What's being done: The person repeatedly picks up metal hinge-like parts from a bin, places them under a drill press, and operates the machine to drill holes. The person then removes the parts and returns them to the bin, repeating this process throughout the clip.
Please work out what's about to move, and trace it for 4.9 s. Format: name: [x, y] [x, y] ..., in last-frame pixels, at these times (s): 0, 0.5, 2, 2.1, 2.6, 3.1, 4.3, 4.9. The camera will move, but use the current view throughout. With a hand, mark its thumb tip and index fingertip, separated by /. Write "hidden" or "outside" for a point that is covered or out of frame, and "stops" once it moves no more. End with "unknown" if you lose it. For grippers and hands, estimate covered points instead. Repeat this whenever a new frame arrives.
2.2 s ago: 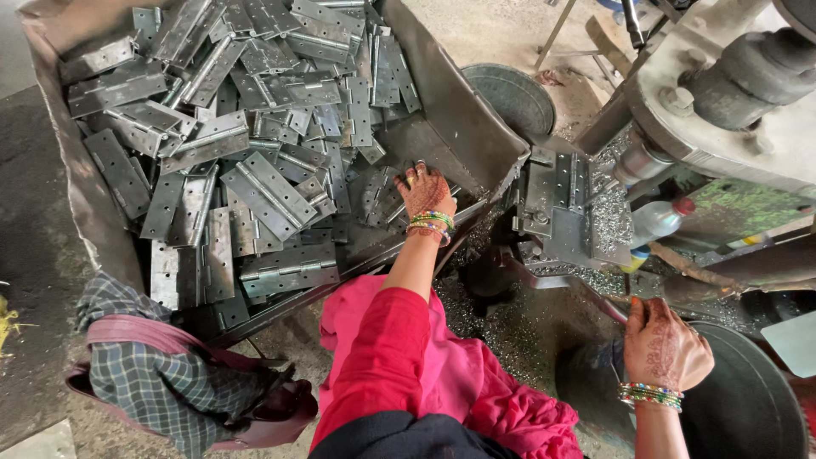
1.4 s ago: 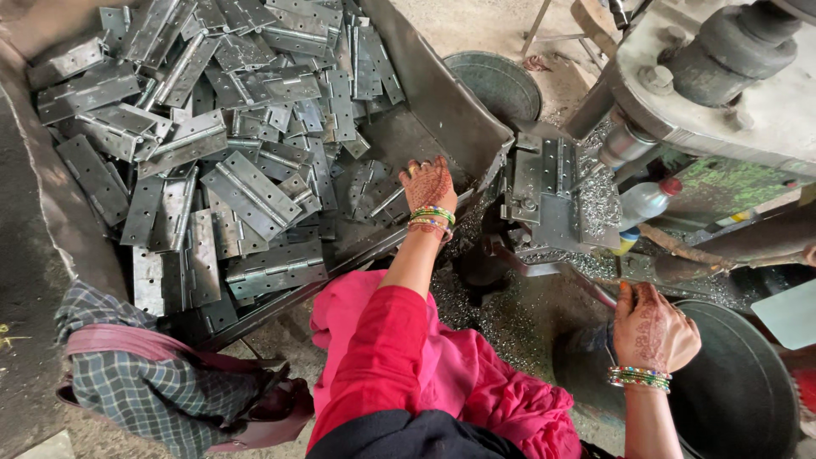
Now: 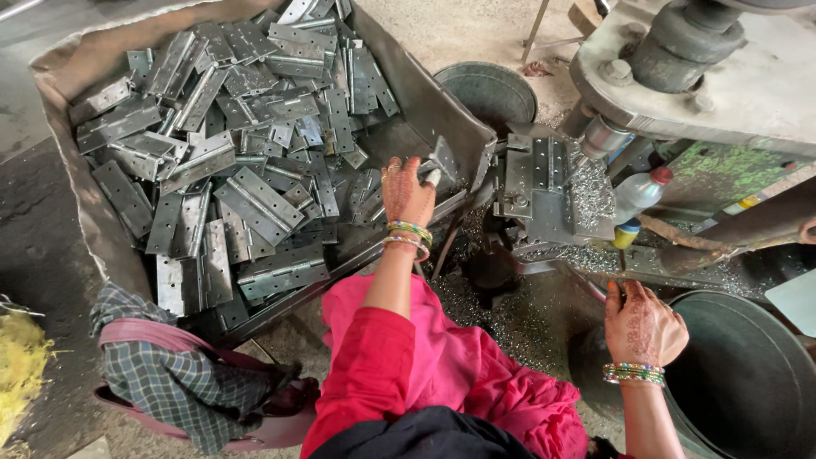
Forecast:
bent metal drill press lever: [571, 272] [572, 272] [550, 281] [545, 288] [538, 289] [544, 283] [543, 292] [598, 258]
steel hinge with holes: [436, 167] [420, 180] [534, 207] [533, 200] [530, 203] [539, 183] [536, 163] [545, 222]
left hand: [431, 178]/[416, 156] [416, 188]/[404, 182] [551, 248]/[532, 210] [544, 241]/[528, 213] [536, 239]/[520, 219] [544, 216]/[526, 199] [527, 187]/[520, 177] [536, 230]/[531, 222]
right hand: [613, 283]/[625, 295] [614, 285]/[626, 297] [573, 325]/[588, 318] [558, 335]/[580, 318] [546, 328]/[564, 343] [561, 322]/[577, 331] [551, 333]/[566, 344] [602, 267]/[613, 266]

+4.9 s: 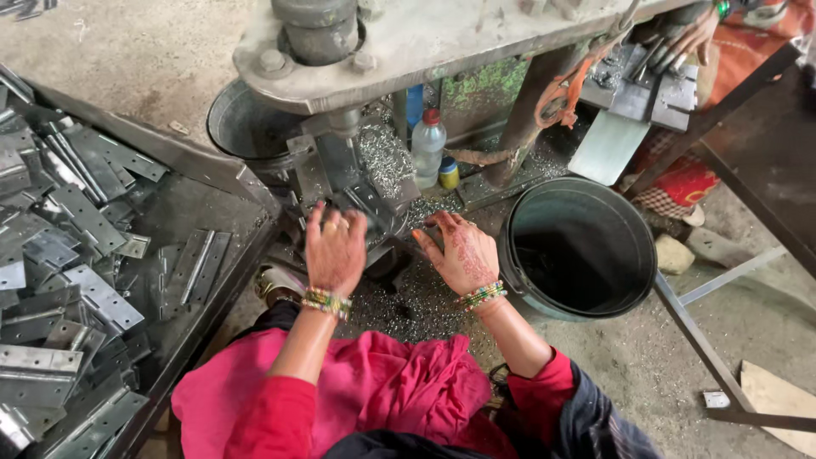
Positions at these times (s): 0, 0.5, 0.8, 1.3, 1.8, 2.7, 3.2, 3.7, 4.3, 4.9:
bent metal drill press lever: [411, 227] [412, 233] [399, 247] [415, 263] [418, 259] [410, 254] [416, 261] [416, 257] [413, 254] [403, 252]
steel hinge with holes: [367, 210] [347, 177] [350, 202] [351, 194] [350, 188] [335, 166] [334, 154] [337, 147] [326, 141] [318, 165]
left hand: [362, 223]/[356, 217] [372, 212]/[359, 195] [365, 229]/[355, 220] [371, 213]/[354, 205] [373, 213]/[353, 199] [355, 193]/[348, 190] [348, 175]/[340, 176] [347, 169]/[337, 167] [341, 170]/[334, 171] [247, 253]/[237, 246]
right hand: [415, 235]/[429, 225] [419, 239]/[435, 234] [418, 244]/[435, 235] [437, 294]/[463, 287] [438, 291]/[456, 285] [440, 288]/[460, 277] [443, 297]/[465, 296] [441, 295]/[465, 290] [439, 292]/[462, 291] [431, 242]/[446, 238]

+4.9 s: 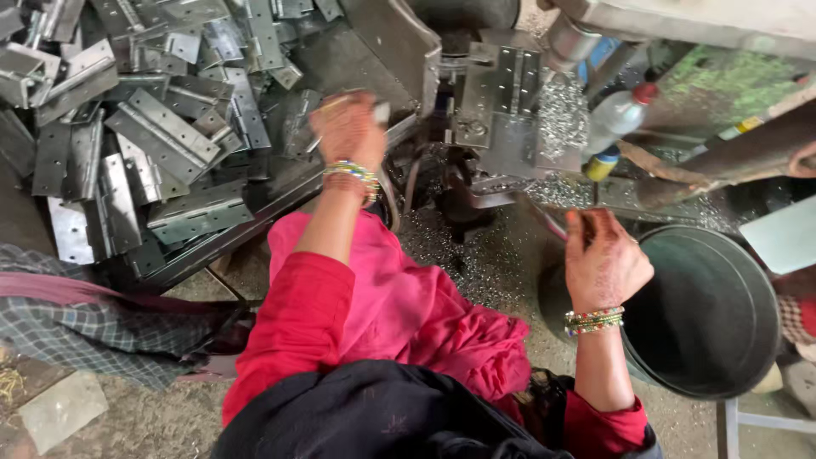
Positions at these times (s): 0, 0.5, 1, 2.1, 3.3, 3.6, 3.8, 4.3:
bent metal drill press lever: [533, 207] [518, 199] [523, 197] [507, 222] [509, 226] [507, 224] [509, 223] [513, 213]
steel hinge with holes: [319, 124] [336, 112] [327, 99] [498, 120] [510, 94] [508, 86] [505, 83] [514, 62]
left hand: [379, 123]/[372, 111] [315, 115]/[305, 107] [317, 107]/[306, 92] [488, 158]/[485, 147] [500, 134]/[495, 127] [498, 135]/[495, 130] [496, 122]/[488, 120] [501, 99]/[493, 96]
right hand: [573, 212]/[587, 217] [575, 204]/[584, 218] [574, 207]/[586, 217] [519, 269]/[539, 274] [519, 265]/[540, 271] [511, 267]/[529, 277] [515, 268]/[538, 274] [521, 255]/[545, 252]

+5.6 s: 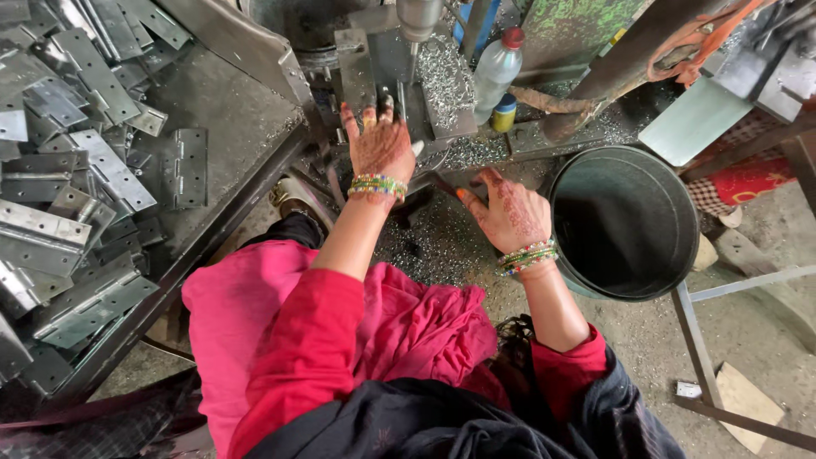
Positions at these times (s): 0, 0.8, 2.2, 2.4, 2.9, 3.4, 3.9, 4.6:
bent metal drill press lever: [437, 181] [445, 207] [440, 199] [435, 206] [443, 192] [446, 191] [446, 200] [444, 203]
steel hinge with holes: [399, 115] [397, 100] [392, 71] [383, 62] [393, 39] [394, 34] [399, 56] [398, 68]
left hand: [418, 143]/[396, 123] [408, 136]/[391, 117] [395, 100]/[384, 103] [384, 88]/[376, 94] [391, 79]/[381, 84] [394, 77]/[382, 74] [396, 99]/[387, 95] [395, 105]/[388, 92]
right hand: [464, 195]/[484, 182] [455, 255]/[480, 252] [459, 234]/[480, 222] [455, 243]/[479, 246] [461, 238]/[479, 241] [459, 237]/[481, 242] [465, 233]/[489, 237] [463, 245]/[482, 243]

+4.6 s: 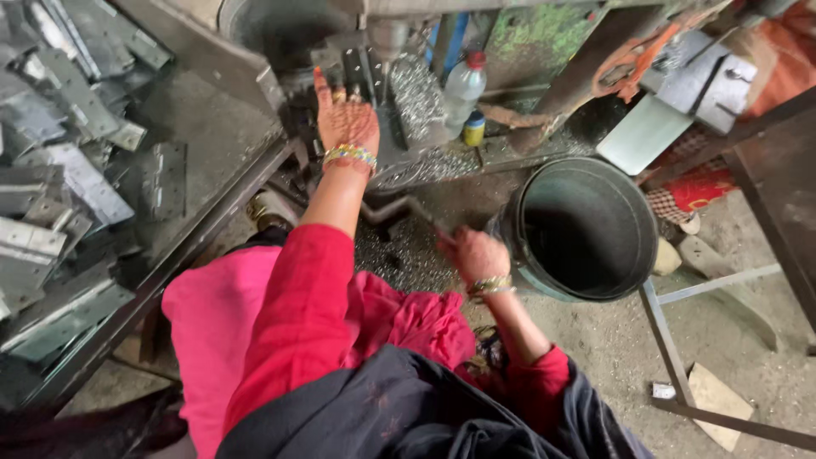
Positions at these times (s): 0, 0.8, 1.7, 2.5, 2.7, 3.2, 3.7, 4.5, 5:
bent metal drill press lever: [417, 208] [406, 185] [406, 189] [414, 192] [422, 191] [420, 208] [418, 202] [422, 212] [423, 195]
steel hinge with holes: [166, 181] [166, 181] [182, 164] [363, 139] [376, 125] [370, 114] [364, 96] [361, 66] [389, 162]
left hand: [364, 113]/[357, 100] [358, 107]/[345, 92] [193, 168]/[162, 147] [388, 165]/[389, 143] [405, 173]/[385, 151] [382, 153]/[375, 156] [375, 143]/[371, 142] [365, 104]/[358, 105] [353, 196]/[365, 170]
right hand: [436, 248]/[456, 245] [433, 203]/[454, 192] [430, 200]/[447, 188] [434, 201]/[452, 193] [442, 211]/[458, 199] [443, 245]/[466, 242] [444, 242]/[461, 234] [439, 249]/[459, 250] [433, 191]/[454, 186]

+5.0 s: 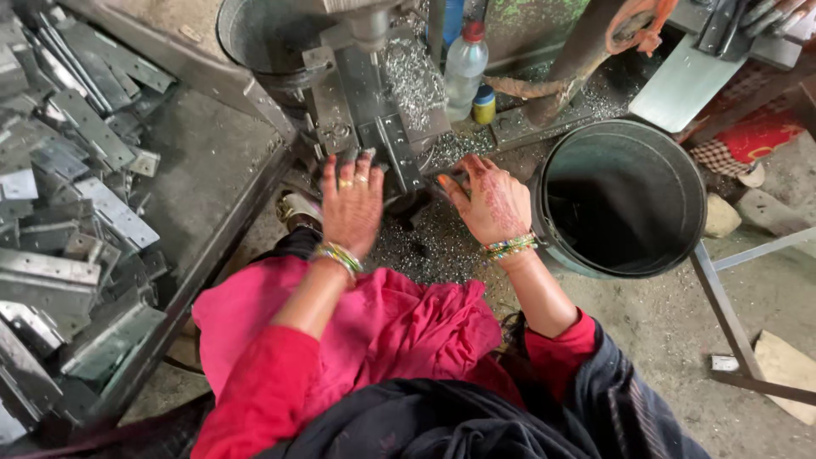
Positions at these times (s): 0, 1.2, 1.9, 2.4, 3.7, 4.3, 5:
bent metal drill press lever: [431, 182] [438, 201] [427, 186] [430, 189] [433, 195] [428, 192] [424, 189]
steel hinge with holes: [389, 153] [380, 113] [365, 83] [368, 67] [367, 62] [362, 64] [361, 76]
left hand: [364, 189]/[374, 162] [389, 150]/[381, 140] [376, 121]/[369, 121] [363, 94]/[360, 96] [371, 100]/[364, 105] [364, 101]/[354, 99] [371, 114]/[368, 111]
right hand: [441, 178]/[463, 171] [451, 238]/[473, 237] [454, 222]/[478, 210] [458, 227]/[482, 217] [452, 237]/[472, 238] [446, 234]/[468, 227] [445, 217]/[467, 207]

